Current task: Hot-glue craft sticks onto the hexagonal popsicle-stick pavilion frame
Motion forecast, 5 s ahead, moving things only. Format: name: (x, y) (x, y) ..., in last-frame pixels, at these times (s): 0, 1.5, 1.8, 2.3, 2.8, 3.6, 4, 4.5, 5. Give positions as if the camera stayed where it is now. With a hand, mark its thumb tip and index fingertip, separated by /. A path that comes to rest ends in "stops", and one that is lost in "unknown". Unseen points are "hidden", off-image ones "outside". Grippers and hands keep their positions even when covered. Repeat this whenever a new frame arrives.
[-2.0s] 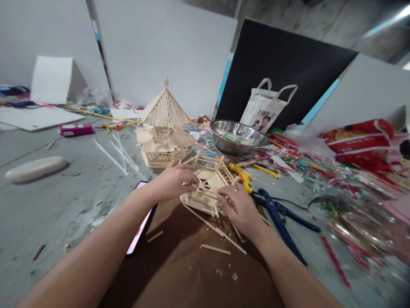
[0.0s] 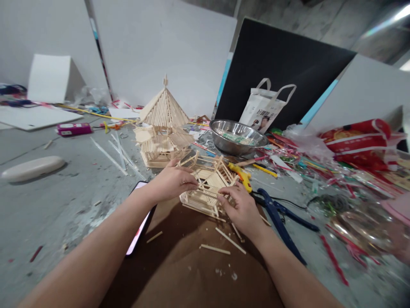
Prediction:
left hand: (198, 187)/(196, 188) (196, 188)/(194, 187) (206, 191)/(206, 189) (204, 189)/(203, 192) (204, 189)/(203, 191) (177, 165)/(175, 169) (176, 163)/(172, 166) (201, 186)/(202, 184) (199, 187)/(200, 184)
right hand: (220, 197)/(219, 196) (223, 197)/(220, 198) (222, 197)/(220, 197) (223, 197)/(221, 196) (221, 199)/(219, 189) (269, 195)/(269, 206) (290, 213)/(288, 209) (284, 211)/(283, 210) (243, 179)/(247, 184)

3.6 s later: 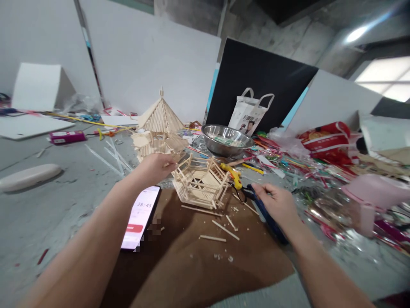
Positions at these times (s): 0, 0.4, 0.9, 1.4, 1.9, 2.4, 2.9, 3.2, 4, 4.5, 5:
yellow hot glue gun: (233, 175) (233, 175) (233, 175) (233, 174) (238, 167) (245, 167) (250, 161) (247, 169) (238, 178) stops
left hand: (177, 165)/(174, 169) (176, 163)/(172, 167) (198, 182)/(199, 181) (196, 183)/(197, 181) (204, 187)/(204, 188) (205, 188)/(206, 189) (202, 170)/(201, 175) (189, 152)/(188, 158) (193, 156)/(193, 159) stops
right hand: (254, 185)/(255, 196) (272, 201)/(271, 198) (269, 201)/(269, 201) (234, 177)/(238, 181) (239, 174)/(238, 177) (248, 167)/(243, 172) (245, 169)/(241, 166) (241, 176)/(235, 175) (230, 190)/(225, 179) (228, 191)/(225, 184) (229, 190)/(225, 178)

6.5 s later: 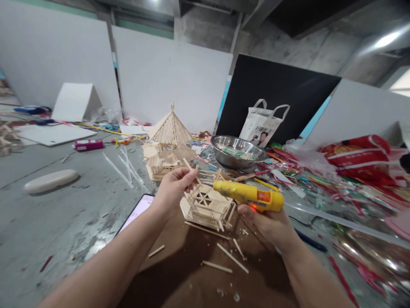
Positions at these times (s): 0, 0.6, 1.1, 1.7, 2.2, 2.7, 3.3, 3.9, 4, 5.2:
yellow hot glue gun: (251, 195) (258, 191) stops
short wooden craft stick: (192, 171) (208, 177) stops
left hand: (198, 172)/(196, 180) (203, 185)/(203, 186) (203, 185)/(202, 187) (204, 185)/(202, 187) (203, 186)/(200, 188) (202, 185)/(199, 189) (202, 186)/(197, 190) (201, 185)/(196, 190) (201, 185)/(195, 190) (203, 186)/(199, 189)
right hand: (238, 209)/(234, 197) (246, 201)/(240, 196) (245, 199)/(244, 202) (246, 199)/(243, 201) (247, 200)/(243, 197) (245, 200)/(241, 194) (244, 204)/(239, 192) (243, 205)/(238, 190) (243, 203)/(237, 190) (244, 202)/(240, 194)

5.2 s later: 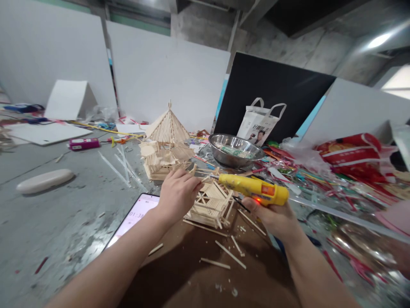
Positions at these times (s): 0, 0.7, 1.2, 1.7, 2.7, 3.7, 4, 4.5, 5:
yellow hot glue gun: (256, 189) (249, 183) (240, 183) (242, 185) (245, 188) stops
short wooden craft stick: (207, 176) (200, 178) (202, 180) (207, 187) (197, 200) (198, 201) (199, 202) (202, 199) (211, 207)
left hand: (201, 183)/(198, 187) (208, 182)/(204, 189) (211, 185)/(209, 190) (209, 193)/(210, 196) (181, 197)/(195, 195) (190, 204)/(196, 194) (196, 205)/(202, 195) (201, 202)/(201, 198) (201, 198)/(200, 201)
right hand: (242, 199)/(238, 191) (246, 176)/(246, 182) (236, 172)/(235, 176) (208, 182)/(206, 184) (203, 203)/(203, 205) (205, 202)/(204, 205) (206, 202)/(204, 203) (206, 202)/(204, 201) (227, 213)/(226, 203)

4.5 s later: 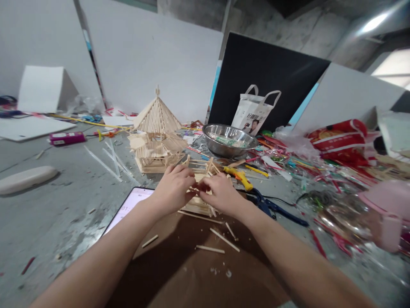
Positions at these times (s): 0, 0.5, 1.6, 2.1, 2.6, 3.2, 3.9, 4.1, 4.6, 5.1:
short wooden craft stick: (195, 190) (205, 197) (212, 198) (212, 198) (211, 198) (211, 198) (212, 198) (211, 198) (200, 197) (200, 197)
left hand: (195, 193)/(195, 189) (195, 189)/(194, 191) (210, 195)/(206, 199) (209, 195)/(206, 198) (208, 193)/(206, 197) (208, 193)/(206, 198) (207, 193)/(207, 197) (208, 194)/(208, 196) (178, 177)/(183, 171) (184, 190)/(185, 189)
right hand: (200, 192)/(198, 191) (221, 202)/(219, 192) (216, 199)/(217, 194) (214, 200)/(217, 196) (214, 199)/(217, 196) (214, 198)/(215, 196) (215, 200)/(216, 194) (215, 203)/(216, 192) (217, 200)/(216, 191) (190, 191)/(192, 192)

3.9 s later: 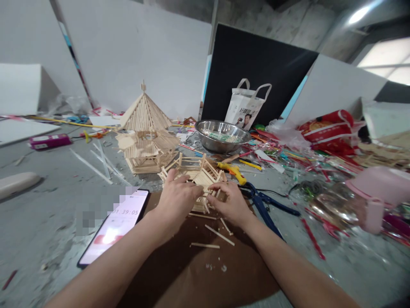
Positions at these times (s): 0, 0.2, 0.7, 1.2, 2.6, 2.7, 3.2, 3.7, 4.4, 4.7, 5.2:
hexagonal craft-stick pavilion frame: (198, 182) (198, 182) (198, 182) (198, 182) (198, 182) (198, 182) (198, 182) (198, 182) (193, 187) (192, 185) (191, 188)
short wooden craft stick: (206, 194) (205, 194) (193, 194) (193, 194) (193, 194) (193, 194) (193, 194) (193, 194) hidden hidden hidden
left hand: (200, 190)/(200, 194) (201, 191)/(201, 193) (169, 175)/(174, 169) (176, 189)/(177, 187) (178, 190)/(177, 189) (176, 191)/(178, 188) (172, 182)/(178, 179) (175, 153)/(178, 152) (171, 209)/(173, 203) (174, 210)/(175, 202) (169, 204)/(166, 197)
right hand: (208, 197)/(209, 190) (208, 200)/(209, 189) (210, 196)/(208, 187) (182, 189)/(185, 190) (182, 192)/(181, 182) (186, 187)/(183, 178) (224, 172)/(221, 172) (220, 201)/(221, 202) (224, 201)/(218, 191) (217, 209)/(208, 200) (208, 228)/(197, 218)

